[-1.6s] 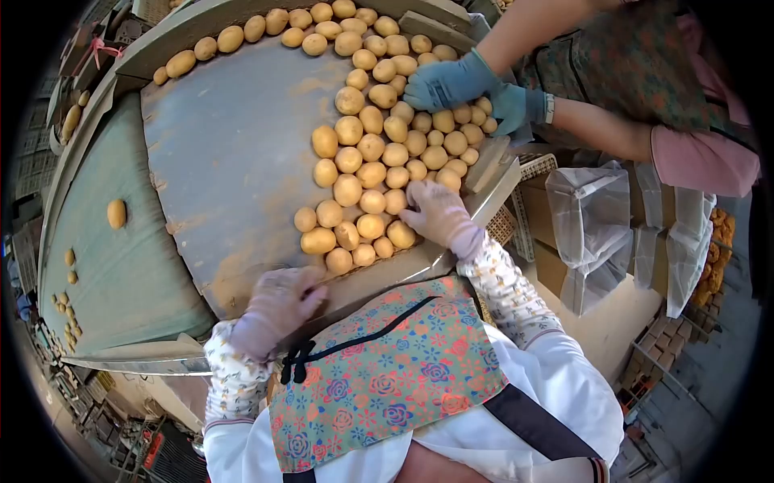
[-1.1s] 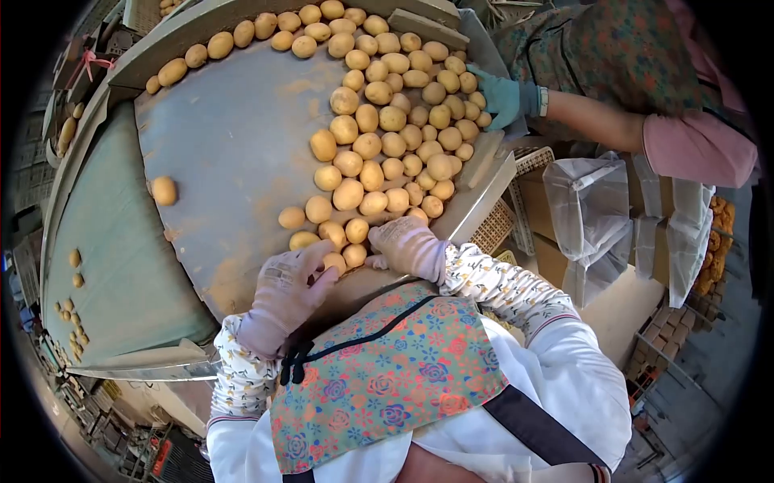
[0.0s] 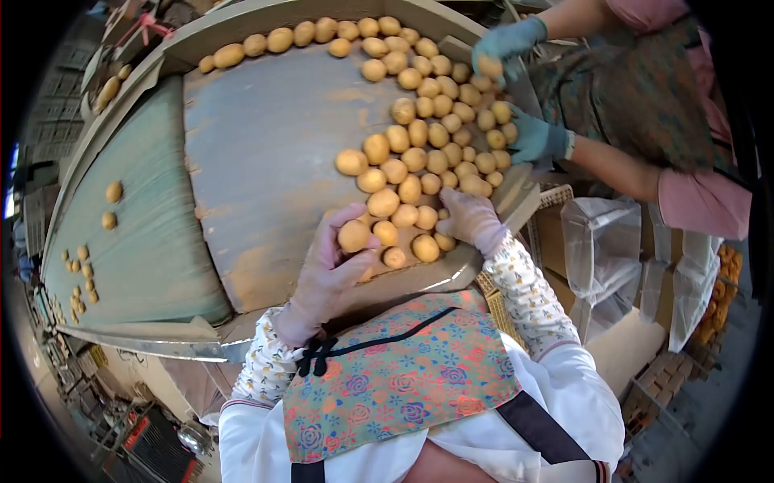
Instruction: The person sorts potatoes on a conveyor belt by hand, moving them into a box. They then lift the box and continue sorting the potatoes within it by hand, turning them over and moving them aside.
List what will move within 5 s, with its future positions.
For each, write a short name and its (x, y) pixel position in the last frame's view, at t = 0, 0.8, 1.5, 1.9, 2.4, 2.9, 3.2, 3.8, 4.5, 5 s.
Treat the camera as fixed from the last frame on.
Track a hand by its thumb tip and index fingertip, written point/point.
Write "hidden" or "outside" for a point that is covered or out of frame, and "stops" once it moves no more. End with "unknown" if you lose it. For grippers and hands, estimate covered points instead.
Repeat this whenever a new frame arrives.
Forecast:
round yellow potato: (353, 235) (218, 396) hidden hidden hidden hidden hidden hidden hidden hidden
oblong yellow potato: hidden hidden hidden hidden hidden hidden (302, 147) (302, 147) (371, 220) (387, 194)
left hand: (372, 254)/(360, 209) (212, 382)/(213, 379) (379, 285)/(370, 269) (321, 236)/(312, 209) (317, 222)/(316, 208) (302, 219)/(293, 198) (343, 249)/(329, 215) (352, 276)/(351, 254) (380, 256)/(351, 252) (317, 236)/(283, 193)
right hand: (442, 222)/(448, 203) (338, 291)/(310, 266) (403, 245)/(402, 236) (400, 112)/(416, 90) (234, 72)/(246, 51) (307, 185)/(285, 156) (400, 233)/(398, 187) (378, 167)/(389, 146) (380, 205)/(350, 201) (376, 193)/(365, 182)

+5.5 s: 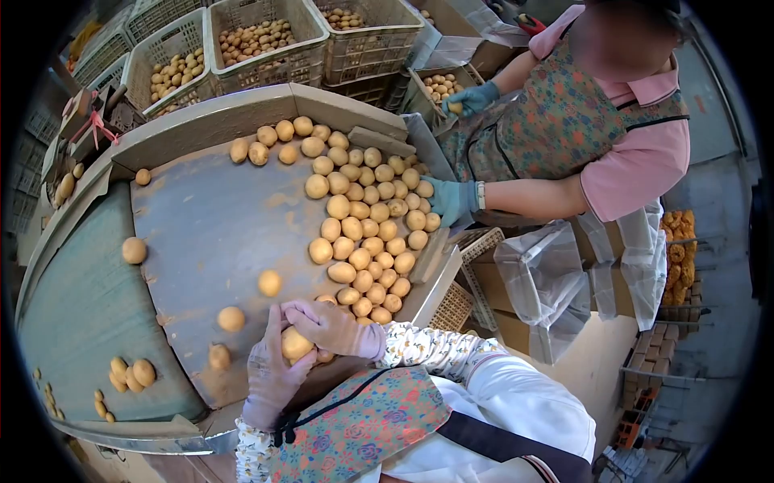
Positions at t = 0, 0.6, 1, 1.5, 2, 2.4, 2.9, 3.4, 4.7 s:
oblong yellow potato: (296, 344) (270, 336) hidden hidden hidden hidden hidden hidden hidden
blemished brown potato: (219, 357) (219, 357) (219, 357) (283, 327) (228, 398) (219, 437) hidden hidden hidden
left hand: (317, 354)/(279, 311) (280, 346)/(264, 314) (259, 358)/(247, 339) (282, 368)/(269, 355) (262, 391)/(245, 354) (244, 425)/(241, 398) (193, 463)/(188, 462) (300, 371)/(278, 359) (294, 352)/(297, 325)
right hand: (292, 321)/(284, 311) (344, 311)/(349, 299) (348, 318)/(353, 316) (299, 332)/(294, 315) (272, 393)/(242, 368) (276, 406)/(245, 394) (332, 261)/(326, 236) (347, 299)/(338, 278) (286, 343)/(270, 328)

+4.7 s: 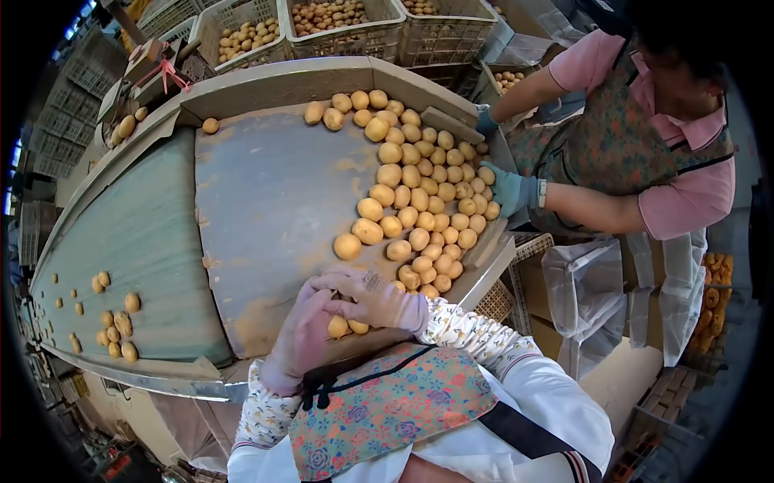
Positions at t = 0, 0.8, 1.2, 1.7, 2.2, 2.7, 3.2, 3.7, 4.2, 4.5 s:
oval yellow potato with dark specks: hidden hidden hidden hidden hidden (334, 320) (332, 306) (353, 295) (351, 301) (337, 320)
left hand: (341, 310)/(349, 283) (319, 309)/(321, 290) (300, 296)/(299, 278) (295, 292)/(298, 276) (311, 294)/(313, 279) (333, 301)/(343, 286) (310, 294)/(335, 273) (320, 306)/(330, 280) (355, 315)/(347, 278) (351, 319)/(349, 290)
right hand: (330, 303)/(317, 284) (376, 311)/(376, 295) (288, 189)/(247, 131) (401, 297)/(398, 255) (361, 306)/(355, 282) (391, 266)/(390, 257) (390, 296)/(392, 259) (359, 308)/(342, 278) (357, 324)/(354, 272) (354, 343)/(339, 304)

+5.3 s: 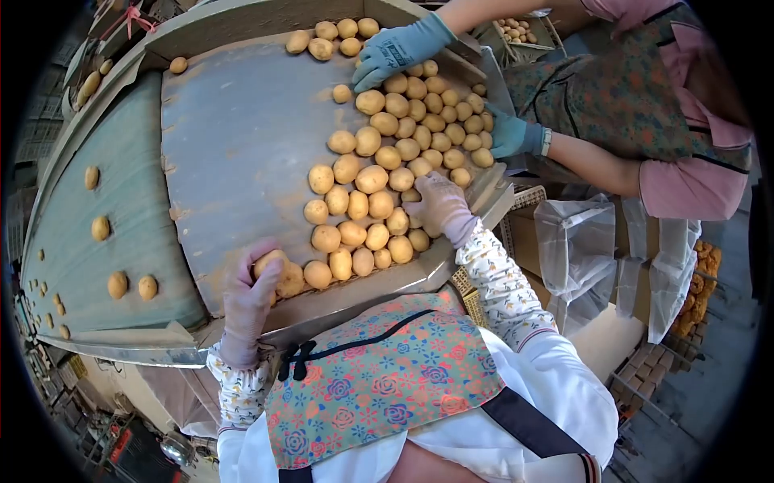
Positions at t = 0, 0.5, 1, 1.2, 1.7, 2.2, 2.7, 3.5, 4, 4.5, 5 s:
large rough-skinned potato: (271, 266) (287, 252) (275, 262) (268, 257) (301, 234) (263, 262) hidden hidden hidden hidden hidden
small tan potato: (414, 197) (409, 213) hidden hidden hidden hidden hidden hidden hidden hidden hidden
small yellow potato: hidden hidden hidden hidden hidden (402, 228) (397, 214) (390, 212) hidden hidden hidden
left hand: (274, 265)/(271, 246) (295, 263)/(286, 232) (268, 259)/(276, 236) (275, 265)/(270, 225) (314, 256)/(294, 206) (274, 261)/(271, 231) (275, 231)/(274, 219) (260, 376)/(262, 368) (304, 292)/(291, 274) (285, 295)/(272, 293) (295, 303)/(280, 293)
right hand: (406, 207)/(420, 188) (414, 224)/(395, 199) outside (353, 126)/(343, 99) (345, 243)/(341, 193) (395, 214)/(395, 216) (414, 203)/(392, 191) (374, 213)/(374, 209) (367, 38)/outside (390, 257)/(394, 251) (375, 222)/(380, 209)

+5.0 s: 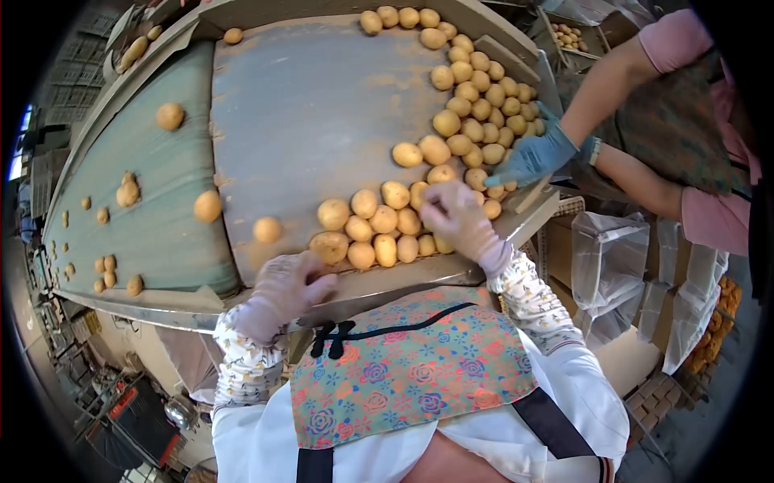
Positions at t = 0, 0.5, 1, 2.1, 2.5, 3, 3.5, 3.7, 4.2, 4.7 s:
left hand: (332, 283)/(317, 271) (313, 271)/(291, 249) (329, 260)/(316, 230) (337, 260)/(321, 253) (351, 248)/(336, 208) (344, 236)/(338, 207) (377, 254)/(377, 233) (327, 243)/(322, 234) (346, 272)/(339, 258) (344, 228)/(342, 210)
right hand: (423, 211)/(429, 198) (328, 250)/(324, 244) (345, 235)/(343, 189) (405, 196)/(413, 152) (419, 230)/(420, 211) (404, 96)/(406, 89) (434, 255)/(429, 234) (447, 227)/(457, 205) (411, 237)/(410, 181) (392, 225)/(393, 175)

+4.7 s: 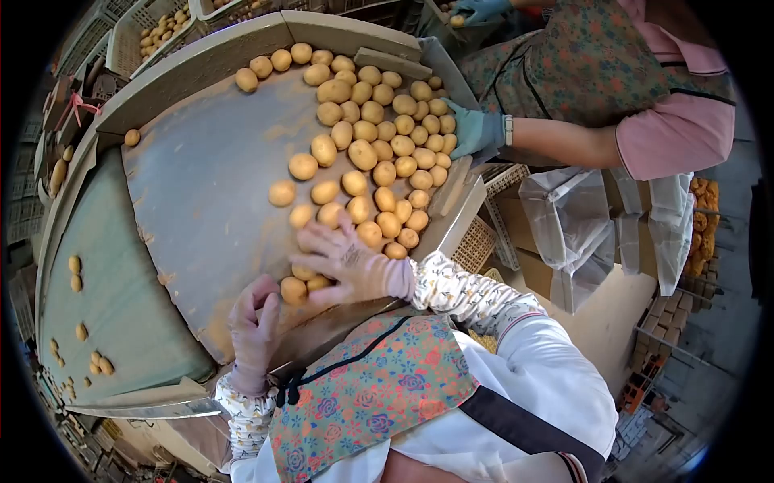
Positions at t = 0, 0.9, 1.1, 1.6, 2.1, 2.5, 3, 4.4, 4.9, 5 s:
large oval yellow potato: hidden hidden hidden (308, 164) (307, 158) (259, 228) (270, 273) hidden hidden hidden
left hand: (273, 297)/(267, 280) (230, 293)/(244, 311) (229, 291)/(245, 309) (296, 310)/(288, 294) (258, 301)/(255, 321) (277, 297)/(230, 258) (260, 302)/(267, 259) (217, 304)/(221, 276) (254, 314)/(256, 296) (263, 316)/(266, 299)
right hand: (314, 280)/(298, 234) (246, 127)/(260, 94) (247, 285)/(219, 247) (353, 261)/(352, 210) (306, 178)/(308, 146) (263, 239)/(254, 193) (293, 241)/(268, 234) (331, 219)/(334, 201) (367, 261)/(367, 244) (355, 266)/(355, 247)

